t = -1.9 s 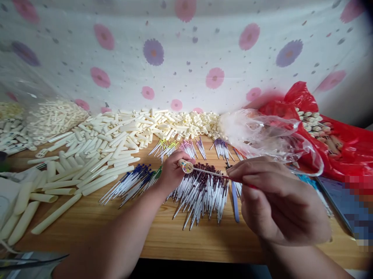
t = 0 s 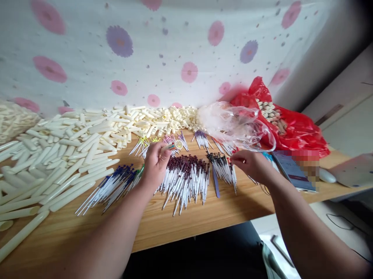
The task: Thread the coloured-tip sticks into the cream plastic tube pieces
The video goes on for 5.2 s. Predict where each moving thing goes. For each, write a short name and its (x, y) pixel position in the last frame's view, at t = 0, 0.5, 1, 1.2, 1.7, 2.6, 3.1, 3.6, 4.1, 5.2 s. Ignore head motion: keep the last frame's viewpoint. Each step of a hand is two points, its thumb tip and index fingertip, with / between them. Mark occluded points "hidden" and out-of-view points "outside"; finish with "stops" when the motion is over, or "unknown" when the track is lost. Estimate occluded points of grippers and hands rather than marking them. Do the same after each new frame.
cream slotted plastic tube: (173, 146) (178, 147) (170, 149) (167, 157) (155, 153) (172, 158) (176, 159) (178, 153) (175, 150) hidden
black-tipped stick: hidden hidden (228, 160) (201, 156) (177, 157) (200, 159) (185, 158) (183, 153) hidden hidden
left hand: (169, 150)/(169, 151) (174, 151)/(173, 154) (181, 157)/(177, 157) (187, 162)/(186, 162) (180, 156)/(180, 161) (179, 154)/(177, 159) (182, 157)/(178, 158) (174, 157)/(175, 151) (175, 155)/(169, 148) unknown
right hand: (233, 161)/(230, 160) (236, 182)/(232, 173) (228, 169)/(231, 163) (202, 160)/(207, 150) (183, 152)/(179, 147) (213, 168)/(212, 166) (190, 162)/(185, 159) (192, 155)/(191, 156) (191, 152)/(188, 153) (257, 170)/(251, 170)

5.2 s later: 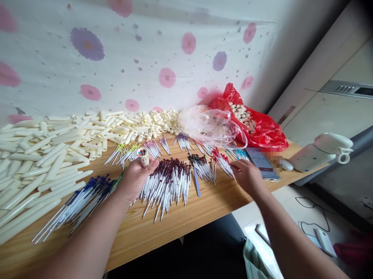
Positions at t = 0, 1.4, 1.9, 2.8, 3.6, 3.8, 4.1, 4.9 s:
cream slotted plastic tube: hidden (146, 162) (145, 164) (155, 164) (159, 163) (154, 160) (140, 153) (144, 154)
flat blue-purple tool: (196, 183) (199, 147) (165, 151) (185, 160) (187, 159) (197, 148) (215, 177) hidden
right hand: (231, 168)/(227, 167) (199, 151)/(200, 148) (160, 161)/(161, 160) (167, 166)/(164, 163) (169, 165)/(165, 164) (178, 154)/(178, 152) (205, 172)/(199, 170) (202, 174)/(202, 175)

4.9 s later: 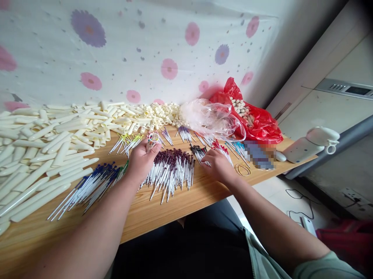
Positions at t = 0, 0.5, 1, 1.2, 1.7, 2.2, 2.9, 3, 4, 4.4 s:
cream slotted plastic tube: (152, 142) (151, 141) (151, 142) (153, 141) (152, 141) (154, 142) (151, 145) (148, 143) (154, 149) (154, 153)
black-tipped stick: hidden hidden hidden hidden hidden hidden (181, 151) (168, 157) (168, 151) (186, 142)
left hand: (160, 146)/(158, 149) (158, 145)/(156, 148) (158, 146)/(156, 149) (159, 146)/(157, 149) (159, 146)/(156, 149) (159, 146)/(157, 150) (167, 150)/(168, 155) (167, 150)/(168, 152) (169, 151)/(168, 156) (163, 147)/(162, 152)
right hand: (204, 163)/(204, 164) (198, 166)/(194, 168) (198, 171)/(198, 171) (202, 161)/(202, 161) (197, 161)/(198, 164) (201, 167)/(200, 168) (186, 155)/(179, 158) (173, 155)/(167, 159) (169, 148)/(169, 150) (202, 150)/(195, 145)

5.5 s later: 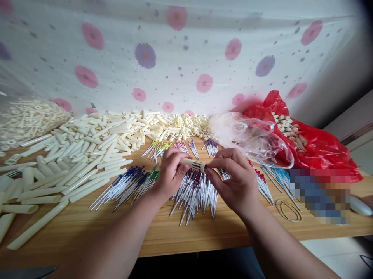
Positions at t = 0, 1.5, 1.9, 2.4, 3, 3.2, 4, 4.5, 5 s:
cream slotted plastic tube: (194, 164) (153, 137) (135, 132) (138, 136) (180, 155) (179, 154) (178, 161) stops
green-tipped stick: hidden hidden hidden hidden (195, 154) (192, 163) (224, 172) (194, 169) (199, 166)
left hand: (189, 168)/(192, 160) (147, 144)/(158, 145) (129, 138)/(145, 142) (148, 137)/(148, 144) (189, 168)/(186, 172) (191, 166)/(188, 172) (187, 160)/(183, 163) (187, 160)/(182, 165) (188, 163)/(183, 162)
right hand: (209, 168)/(209, 167) (203, 156)/(199, 156) (165, 172)/(164, 175) (162, 173)/(164, 175) (201, 154)/(196, 151) (196, 161)/(192, 160) (241, 186)/(239, 185) (205, 180)/(199, 179) (208, 175)/(206, 171)

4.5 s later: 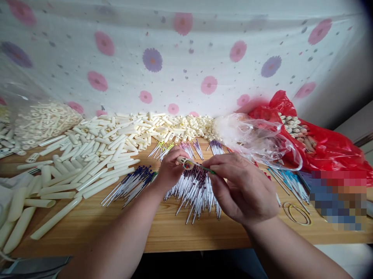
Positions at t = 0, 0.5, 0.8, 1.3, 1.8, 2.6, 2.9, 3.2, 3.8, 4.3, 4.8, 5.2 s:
cream slotted plastic tube: (186, 163) (188, 161) (188, 158) (192, 160) (190, 158) (183, 153) (214, 183) (208, 178) (183, 164) (161, 148) (174, 154) (187, 163)
blue-tipped stick: hidden hidden hidden hidden hidden hidden hidden hidden hidden (186, 156) (206, 152) (226, 172)
left hand: (194, 160)/(189, 165) (195, 163)/(190, 162) (191, 166)/(190, 158) (189, 164)/(190, 155) (189, 165)/(185, 153) (183, 158)/(178, 150) (205, 195)/(206, 185) (198, 185)/(199, 180) (185, 170)/(184, 166) (184, 150)/(180, 151) (188, 155)/(186, 159) (193, 159)/(191, 162)
right hand: (213, 178)/(209, 175) (216, 173)/(215, 169) (215, 173)/(214, 168) (210, 164)/(206, 163) (206, 161)/(204, 163) (211, 157)/(207, 151) unknown

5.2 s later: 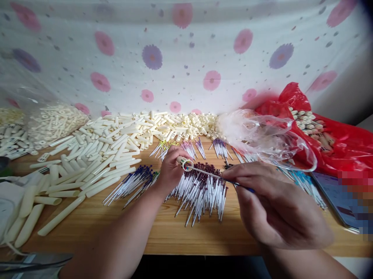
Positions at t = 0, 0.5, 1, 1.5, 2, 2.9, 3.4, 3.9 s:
cream slotted plastic tube: (185, 164) (185, 163) (188, 161) (189, 159) (189, 159) (190, 160) (188, 157) (185, 153)
blue-tipped stick: (221, 177) (215, 176) (212, 166) (211, 164) (211, 162) (199, 161) hidden hidden
left hand: (192, 159)/(190, 163) (191, 158)/(189, 161) (193, 165)/(188, 154) (185, 165)/(185, 155) (186, 163)/(186, 155) (191, 165)/(188, 155) (188, 159)/(183, 151) (184, 157)/(181, 152)
right hand: (237, 190)/(228, 185) (226, 189)/(217, 187) (220, 177)/(217, 170) (220, 171)/(218, 166) (217, 169)/(216, 165) (206, 164)/(204, 163) (204, 160)/(200, 163) (219, 150)/(215, 149)

